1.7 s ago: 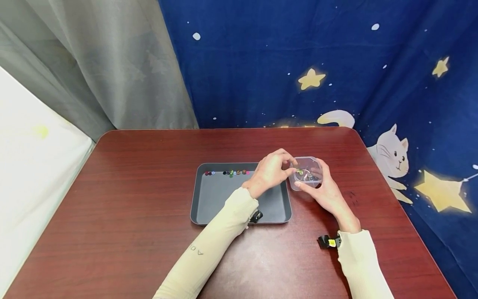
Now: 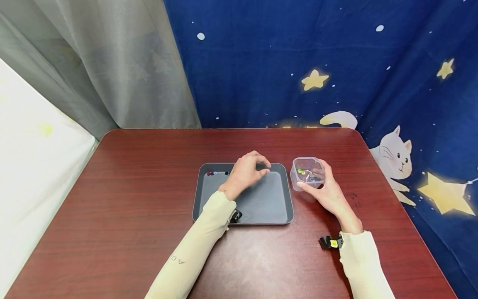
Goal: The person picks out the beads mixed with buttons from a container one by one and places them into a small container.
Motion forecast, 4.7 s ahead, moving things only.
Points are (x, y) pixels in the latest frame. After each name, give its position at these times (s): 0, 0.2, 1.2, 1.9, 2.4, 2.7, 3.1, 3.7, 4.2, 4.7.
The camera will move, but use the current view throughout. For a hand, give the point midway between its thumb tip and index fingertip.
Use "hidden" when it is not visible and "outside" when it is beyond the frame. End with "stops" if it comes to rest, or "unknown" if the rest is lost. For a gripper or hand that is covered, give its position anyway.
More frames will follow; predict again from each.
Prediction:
small red bead: hidden hidden hidden hidden hidden hidden hidden (251, 171) (255, 169) (261, 166)
left hand: (266, 170) (263, 170) (248, 173) (241, 173) (240, 173) (243, 175) (245, 175) (247, 171) (250, 170) (257, 168)

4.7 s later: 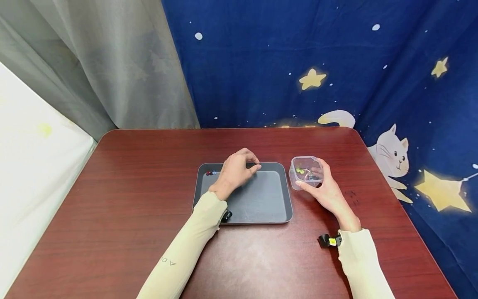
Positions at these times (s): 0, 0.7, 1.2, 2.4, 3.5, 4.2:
small red bead: (260, 164) (269, 163) (275, 163) (284, 162) (291, 166) (297, 170)
left hand: (255, 167) (265, 165) (271, 165) (281, 164) (288, 168) (295, 171)

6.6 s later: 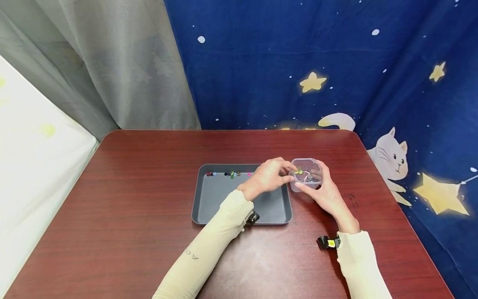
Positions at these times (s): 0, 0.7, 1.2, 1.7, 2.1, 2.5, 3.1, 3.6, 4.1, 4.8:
left hand: (292, 176) (272, 174) (263, 173) (254, 167) (244, 162) (236, 164) (228, 172) (226, 176) (227, 176) (230, 172)

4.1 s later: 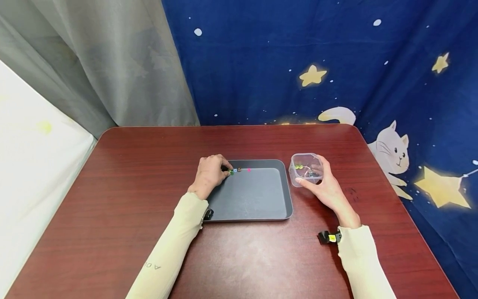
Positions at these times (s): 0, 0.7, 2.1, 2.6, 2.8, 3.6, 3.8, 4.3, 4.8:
yellow-green bead: (232, 169) (235, 168) (263, 155) (270, 157) (273, 157) (288, 161) (290, 162) (294, 164) (298, 166)
left hand: (226, 172) (230, 168) (260, 157) (268, 159) (272, 159) (286, 163) (288, 164) (291, 166) (294, 168)

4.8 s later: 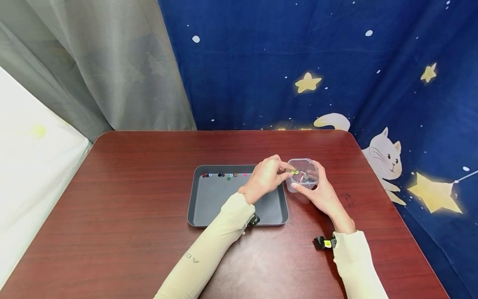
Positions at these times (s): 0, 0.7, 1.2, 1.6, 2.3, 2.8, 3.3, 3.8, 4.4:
left hand: (290, 173) (291, 173) (291, 174) (290, 174) (271, 168) (259, 169) (251, 169) (241, 171) (232, 175)

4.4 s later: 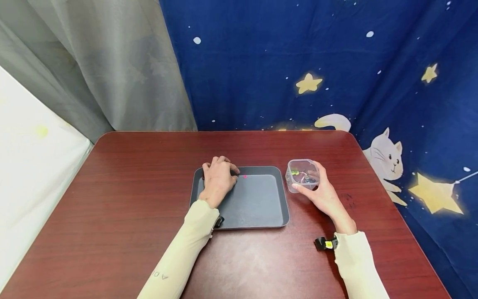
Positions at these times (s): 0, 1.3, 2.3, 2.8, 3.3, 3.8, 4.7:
small brown bead: hidden hidden (237, 179) (250, 169) (266, 163) (280, 163) (292, 167)
left hand: (233, 176) (227, 176) (233, 179) (245, 170) (262, 165) (277, 165) (290, 170)

